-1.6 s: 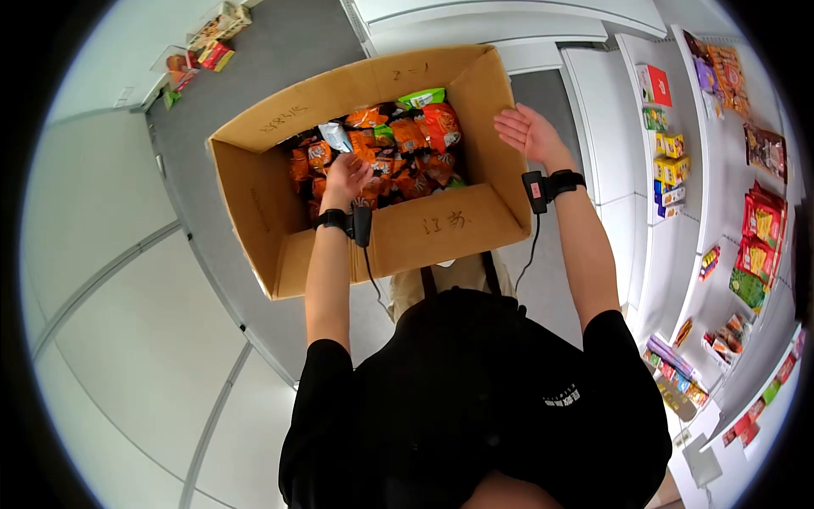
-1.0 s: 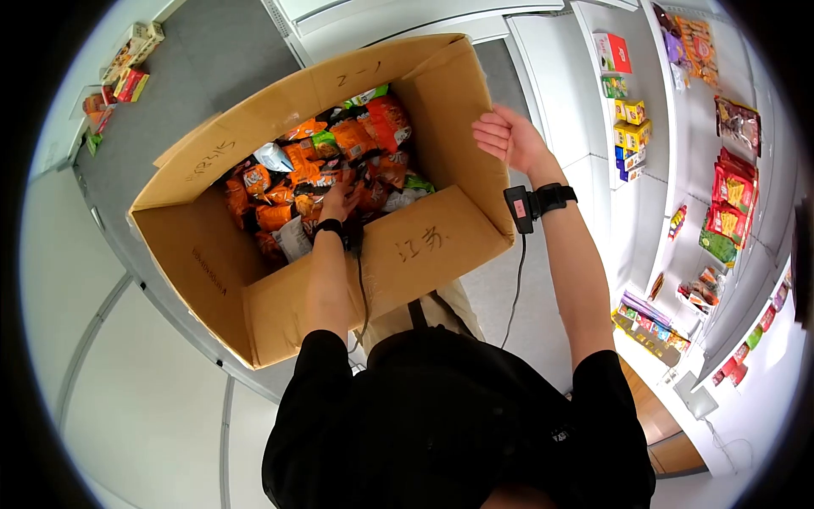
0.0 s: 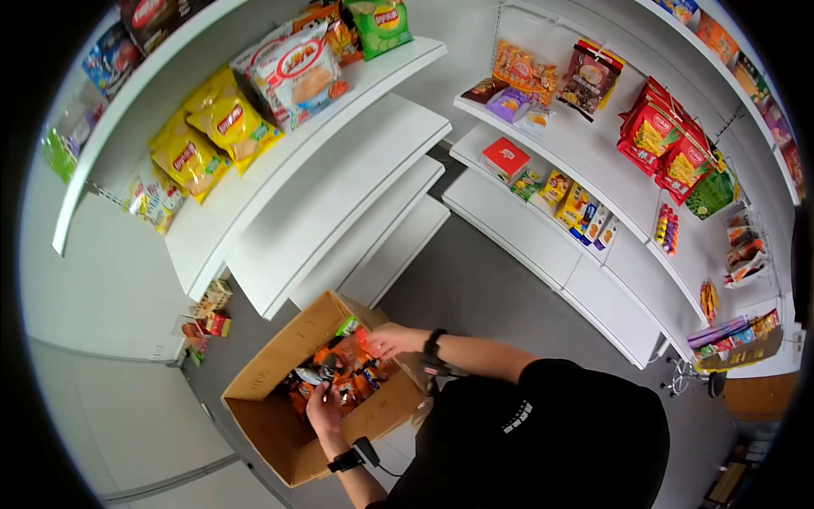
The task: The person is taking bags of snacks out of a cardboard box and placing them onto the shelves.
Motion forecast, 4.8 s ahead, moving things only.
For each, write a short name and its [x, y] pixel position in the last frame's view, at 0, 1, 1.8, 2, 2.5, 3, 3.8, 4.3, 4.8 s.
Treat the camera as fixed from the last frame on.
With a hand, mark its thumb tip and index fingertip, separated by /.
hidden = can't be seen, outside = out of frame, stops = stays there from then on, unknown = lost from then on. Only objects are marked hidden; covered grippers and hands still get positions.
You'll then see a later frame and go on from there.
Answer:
orange snack bag with black ends: [328, 372] [398, 199] [412, 110] [409, 110] [400, 107] [392, 104] stops
left hand: [316, 385]/[322, 382] [368, 213]/[369, 210] [372, 205]/[372, 206] [387, 215]/[387, 216] [413, 225]/[411, 227] [480, 273]/[476, 274] [486, 348]/[482, 345] [397, 388]/[396, 381] [329, 389]/[333, 383]
right hand: [368, 335]/[368, 342] [418, 196]/[413, 194] [413, 100]/[414, 110] [408, 95]/[410, 106] [396, 102]/[394, 109] [429, 127]/[424, 144] [398, 229]/[405, 236] [347, 303]/[354, 318] [341, 307]/[351, 309]

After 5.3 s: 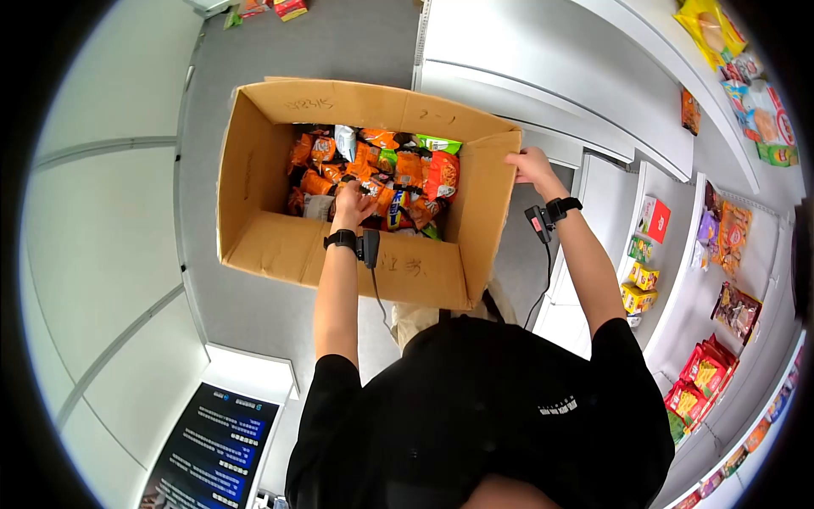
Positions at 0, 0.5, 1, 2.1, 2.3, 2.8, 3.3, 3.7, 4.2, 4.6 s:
orange snack bag with black ends: hidden [354, 181] [375, 179] [594, 233] [651, 244] [668, 216] [683, 141] hidden hidden hidden
left hand: [357, 181]/[357, 185] [358, 183]/[355, 194] [376, 198]/[373, 189] [573, 255]/[566, 240] [637, 254]/[632, 249] [658, 189]/[652, 189] [659, 150]/[649, 142] [669, 141]/[661, 135] [670, 158]/[664, 154] [653, 181]/[649, 178]
right hand: [508, 158]/[508, 162] [512, 154]/[512, 158] [510, 155]/[512, 160] [630, 226]/[605, 217] [669, 246]/[654, 230] [683, 230]/[671, 215] [690, 148]/[681, 142] [686, 117]/[679, 113] [680, 112]/[672, 108] [681, 117]/[668, 118]

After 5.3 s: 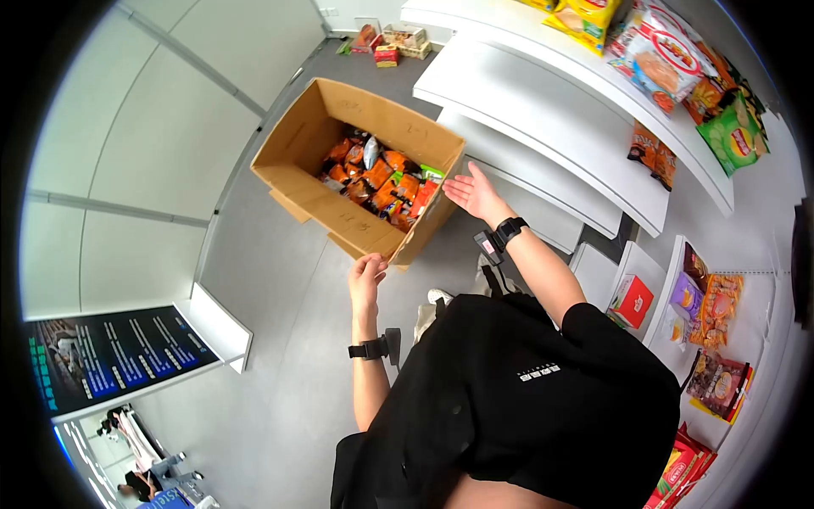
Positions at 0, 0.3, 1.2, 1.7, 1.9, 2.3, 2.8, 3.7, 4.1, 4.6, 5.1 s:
orange snack bag with black ends: hidden hidden [386, 191] [386, 191] [386, 191] [384, 192] [375, 149] [412, 195] [521, 229] [613, 251] [581, 186]
left hand: [376, 257]/[381, 256] [347, 272]/[353, 270] [347, 170]/[350, 181] [371, 184]/[365, 187] [374, 196]/[367, 197] [372, 196]/[371, 196] [374, 158]/[378, 159] [401, 221]/[406, 221] [500, 237]/[502, 238] [604, 247]/[602, 246] [568, 182]/[563, 182]
right hand: [472, 162]/[456, 178] [430, 168]/[418, 184] [454, 141]/[452, 145] [438, 173]/[437, 184] [442, 182]/[438, 185] [442, 183]/[441, 186] [446, 194]/[441, 196] [426, 214]/[423, 211] [524, 249]/[520, 241] [611, 283]/[599, 276] [628, 228]/[612, 226]

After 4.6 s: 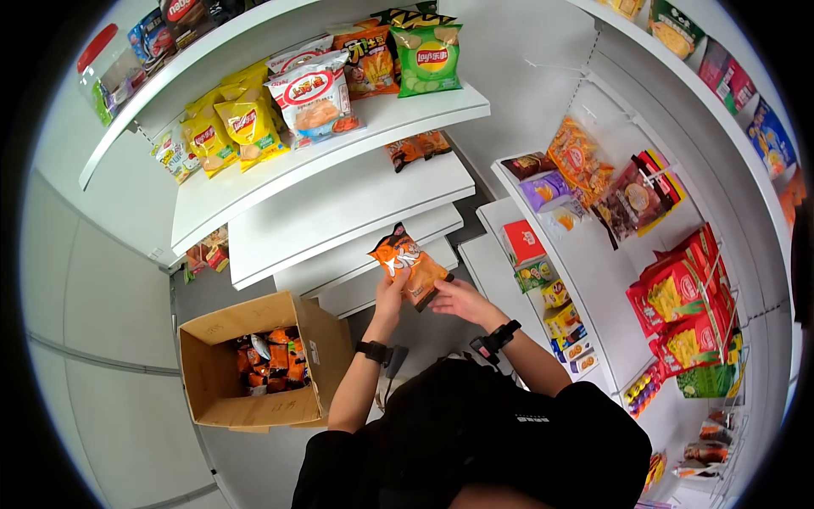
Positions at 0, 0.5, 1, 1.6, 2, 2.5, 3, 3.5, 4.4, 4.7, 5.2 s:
orange snack bag with black ends: [411, 266] [361, 250] [338, 233] [335, 226] [344, 218] [361, 209] [374, 181] [374, 174] [374, 163] stops
left hand: [406, 269]/[410, 267] [356, 252]/[356, 254] [333, 234]/[337, 238] [331, 227]/[335, 231] [338, 220]/[342, 224] [342, 226]/[343, 228] [316, 245]/[317, 247] [316, 270]/[318, 271] [270, 354]/[276, 347] [261, 378]/[267, 374] [241, 388]/[248, 386]
right hand: [440, 282]/[433, 285] [433, 222]/[427, 232] [441, 186]/[439, 191] [438, 186]/[438, 193] [397, 204]/[395, 219] [377, 212]/[376, 215] [380, 163]/[380, 165] [383, 167]/[378, 170] [316, 239]/[315, 245] [288, 315]/[303, 322] [287, 331]/[297, 337]

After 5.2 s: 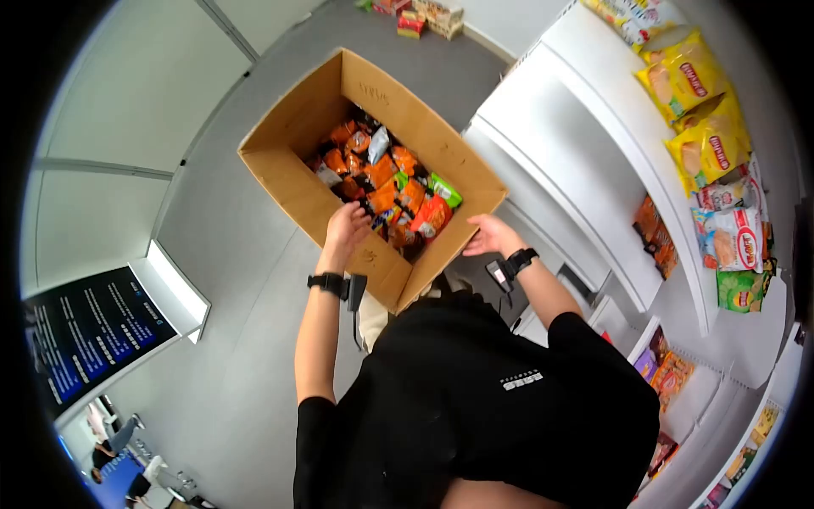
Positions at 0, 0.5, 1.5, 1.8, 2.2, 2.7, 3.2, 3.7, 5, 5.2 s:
orange snack bag with black ends: [383, 196] [384, 190] [412, 192] [425, 196] [494, 295] [562, 357] [572, 346] [595, 286] hidden hidden
left hand: [354, 203]/[360, 203] [398, 195]/[398, 197] [409, 183]/[413, 188] [405, 206]/[415, 204] [480, 320]/[490, 320] [571, 372]/[574, 360] [603, 346]/[608, 326] [611, 268]/[602, 274] [615, 181]/[613, 182] [617, 186]/[615, 183]
right hand: [467, 219]/[460, 227] [476, 223]/[472, 228] [477, 232]/[473, 237] [475, 255]/[485, 248] [482, 320]/[518, 293] [548, 404]/[552, 385] [570, 387]/[569, 364] [628, 315]/[616, 313] [641, 348]/[633, 340] [642, 348]/[634, 341]

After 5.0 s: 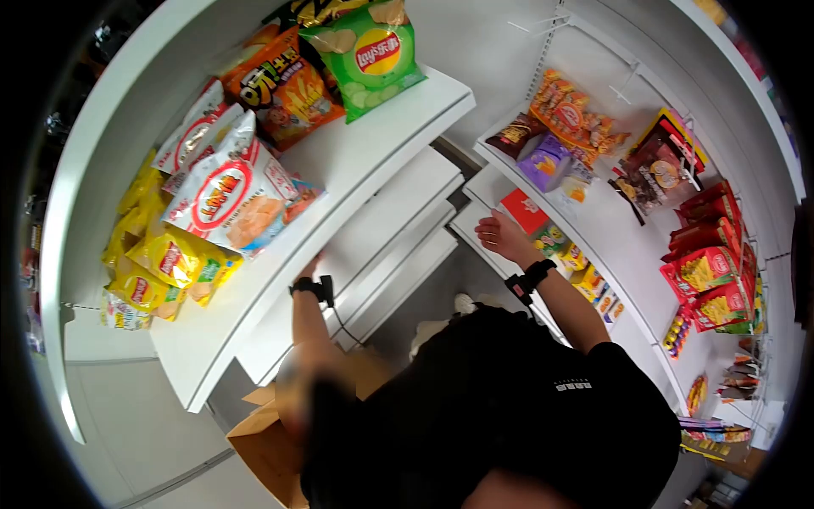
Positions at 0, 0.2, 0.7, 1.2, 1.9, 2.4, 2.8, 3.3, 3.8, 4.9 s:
orange snack bag with black ends: hidden hidden hidden [345, 412] [345, 412] [345, 412] [345, 412] [345, 412] [345, 411] [316, 438]
left hand: [304, 236]/[308, 235] [306, 239]/[306, 235] [320, 269]/[326, 271] [344, 375]/[352, 372] [377, 488]/[385, 480] outside [327, 502]/[333, 497] [322, 441]/[331, 442] [351, 419]/[344, 416] [312, 464]/[314, 456]
right hand: [494, 210]/[481, 223] [492, 211]/[480, 225] [447, 243]/[435, 258] [444, 296]/[432, 309] [450, 399]/[444, 410] [391, 450]/[388, 456] [371, 436]/[380, 422] [333, 399]/[340, 403] [343, 393]/[349, 398] [384, 431]/[386, 432]

